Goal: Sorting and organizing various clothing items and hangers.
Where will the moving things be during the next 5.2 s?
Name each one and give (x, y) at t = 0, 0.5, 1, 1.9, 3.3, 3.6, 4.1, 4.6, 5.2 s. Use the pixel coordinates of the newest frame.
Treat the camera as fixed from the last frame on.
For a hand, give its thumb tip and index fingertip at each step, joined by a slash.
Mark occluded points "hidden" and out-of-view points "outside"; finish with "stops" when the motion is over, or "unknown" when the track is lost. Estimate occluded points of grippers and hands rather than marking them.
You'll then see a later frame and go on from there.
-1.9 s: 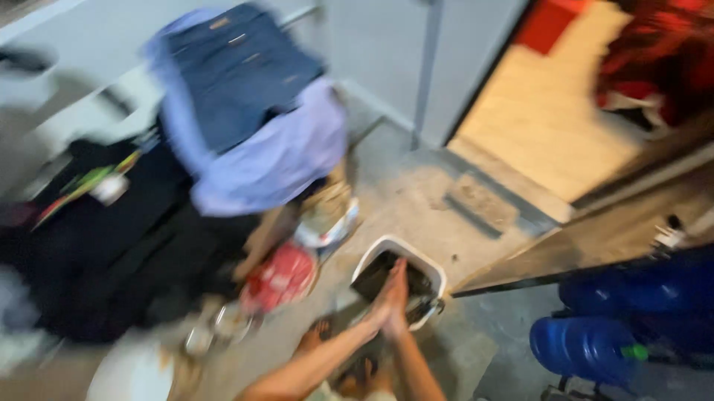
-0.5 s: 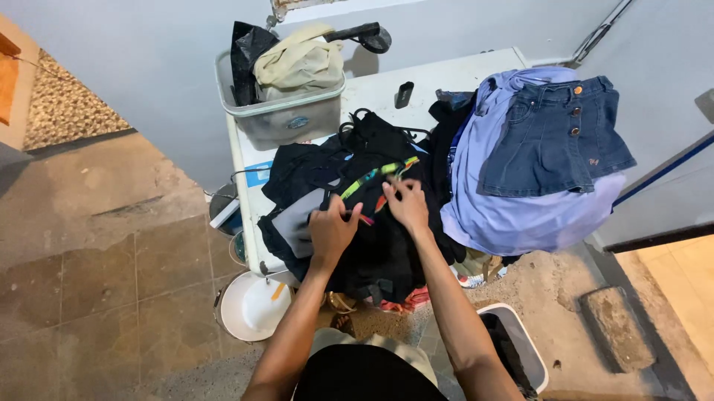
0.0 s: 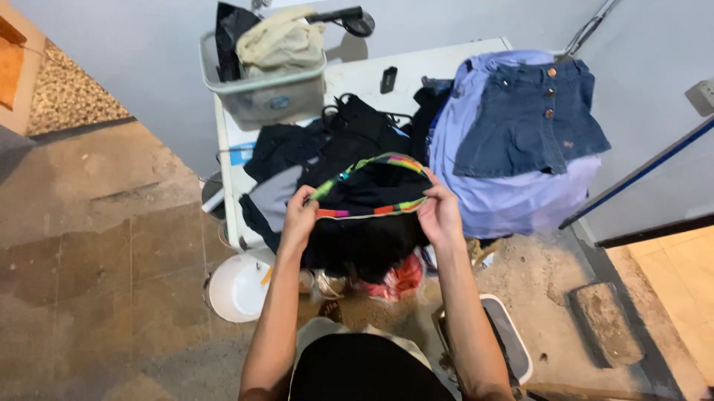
black swim trunks with multicolored waistband: (370, 214) (419, 266) (461, 308) (443, 320) (460, 259) (458, 278) (483, 298) (478, 330) (493, 327)
left hand: (317, 204)/(318, 197) (383, 253)/(399, 250) (428, 300)/(435, 294) (449, 293)/(463, 301) (432, 270)/(423, 257) (415, 273)/(416, 258) (454, 299)/(453, 275) (517, 318)/(501, 318) (490, 304)/(488, 286)
right hand: (426, 189)/(425, 169) (484, 256)/(453, 250) (497, 299)/(480, 290) (483, 346)/(487, 319) (517, 268)/(515, 258) (526, 274)/(523, 267) (526, 297)/(520, 281) (518, 351)/(525, 351) (560, 341)/(551, 332)

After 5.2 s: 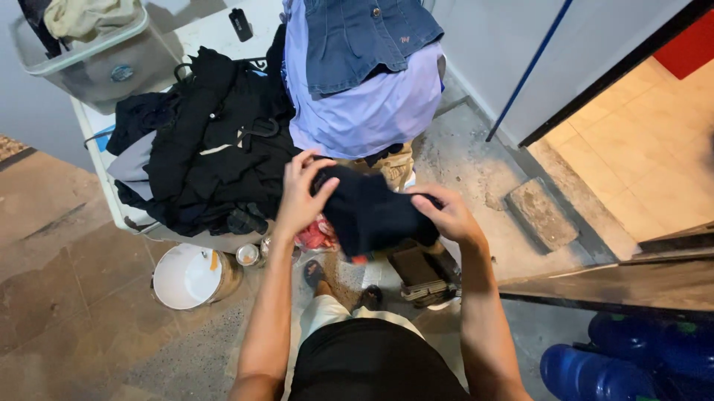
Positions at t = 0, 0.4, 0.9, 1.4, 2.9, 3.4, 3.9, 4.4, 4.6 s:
black swim trunks with multicolored waistband: (374, 214) (411, 186) (369, 180) (291, 164) (363, 116) (393, 77) (382, 12) (367, 29) (368, 31)
left hand: (339, 184)/(331, 167) (398, 246)/(398, 215) (335, 157)/(342, 152) (284, 122)/(291, 114) (294, 121)/(296, 97) (332, 109)/(329, 93) (311, 9)/(305, 1) (369, 55)/(358, 24) (357, 60)/(352, 34)
right hand: (414, 199)/(411, 196) (438, 124)/(426, 109) (439, 149)/(457, 134) (308, 198)/(321, 175) (449, 98)/(451, 85) (463, 71)/(460, 63) outside (367, 28)/outside (370, 28)/outside

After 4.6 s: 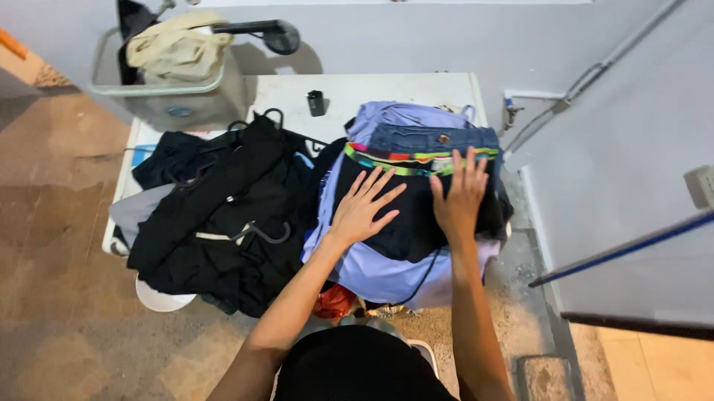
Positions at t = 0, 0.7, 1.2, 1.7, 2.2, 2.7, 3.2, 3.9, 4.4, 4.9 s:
black swim trunks with multicolored waistband: (415, 203) (374, 212) stops
black plastic hanger: hidden hidden hidden (267, 155) (264, 261) (285, 229) (360, 289) outside outside outside
black shorts: (206, 198) (206, 198) (191, 201) (188, 195) (168, 209) (164, 232) stops
left hand: (395, 213)/(402, 184) (203, 230)/(171, 196) (143, 219)/(114, 189) (160, 239)/(138, 242) (205, 233)/(203, 218) (258, 248)/(267, 239) (315, 306)/(325, 300) outside outside outside
right hand: (431, 179)/(456, 152) (251, 209)/(251, 197) (146, 197)/(157, 166) (295, 159)/(289, 162) (288, 216)/(287, 235) (336, 238)/(332, 230) (412, 319)/(405, 308) outside outside outside

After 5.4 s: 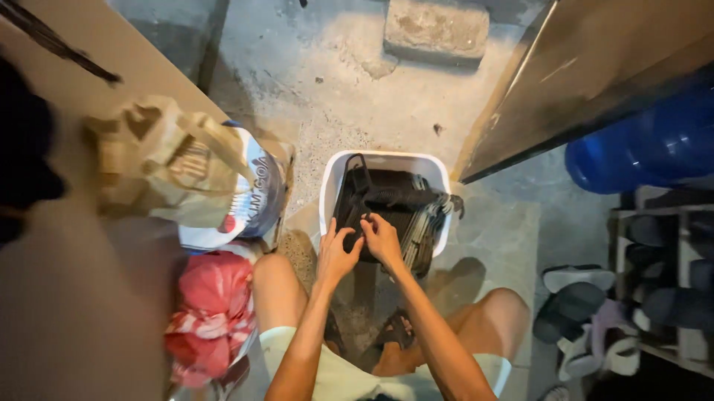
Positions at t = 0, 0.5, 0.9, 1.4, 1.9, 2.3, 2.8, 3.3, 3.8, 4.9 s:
left hand: (361, 239)/(352, 227) (341, 214)/(335, 205) (342, 214)/(341, 211) (347, 214)/(342, 213) (356, 223)/(347, 204) (359, 230)/(346, 212) (426, 326)/(407, 279) outside/(297, 362) outside unknown
right hand: (363, 218)/(364, 215) (344, 203)/(353, 190) (346, 198)/(361, 177) (350, 203)/(363, 181) (361, 213)/(371, 197) (367, 219)/(377, 202) (434, 264)/(407, 235) outside/(249, 366) unknown

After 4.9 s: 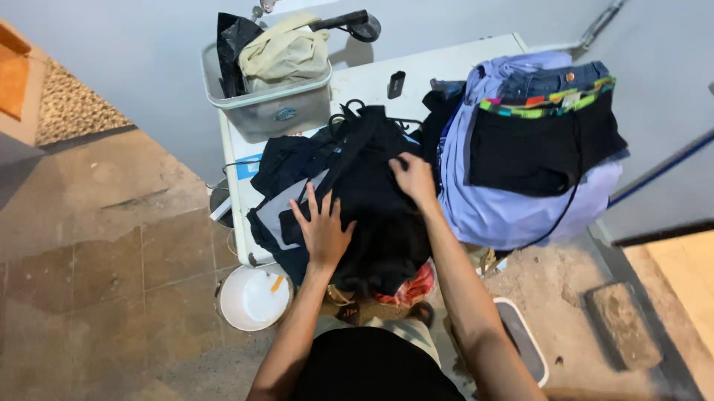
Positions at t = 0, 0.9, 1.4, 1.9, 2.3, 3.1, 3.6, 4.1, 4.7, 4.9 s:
black shorts: (363, 195) (397, 172) (403, 142) (391, 209) (402, 191) (393, 217) (396, 211) (384, 215) (401, 193) (424, 193)
left hand: (355, 221)/(337, 196) (325, 198)/(310, 174) (339, 212)/(321, 200) (339, 250)/(324, 244) (327, 230)/(326, 206) (331, 238)/(328, 216) (370, 238)/(361, 210) (384, 230)/(366, 230) (336, 216)/(300, 221) (416, 227)/(406, 232)
right hand: (397, 161)/(401, 153) (507, 58)/(500, 36) (576, 56)/(538, 47) (461, 139)/(452, 138) (483, 124)/(466, 129) (472, 205)/(480, 187) (368, 231)/(361, 228) (375, 232)/(373, 237) (490, 183)/(489, 139) (490, 148)/(500, 116)

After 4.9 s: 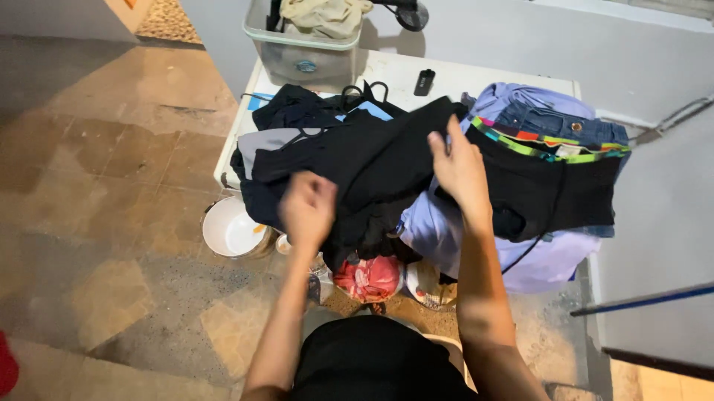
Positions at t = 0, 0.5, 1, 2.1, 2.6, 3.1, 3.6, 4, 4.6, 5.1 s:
black shorts: (368, 167) (379, 174) (358, 163) (311, 156) (363, 157) (402, 182) (400, 187) (386, 180) (358, 175) (383, 288)
left hand: (328, 182)/(317, 182) (306, 195)/(298, 209) (244, 146)/(237, 121) (238, 103)/(238, 95) (300, 148)/(279, 106) (340, 186)/(341, 173) (343, 177)/(338, 164) (353, 176)/(351, 141) (289, 128)/(294, 119) (344, 293)/(379, 278)
right hand: (431, 139)/(453, 113) (464, 112)/(518, 95) (493, 123)/(516, 104) (347, 183)/(352, 184) (482, 145)/(497, 126) (503, 167)/(520, 147) (386, 194)/(391, 178) (428, 182)/(428, 174) (456, 254)/(476, 231) (450, 276)/(452, 256)

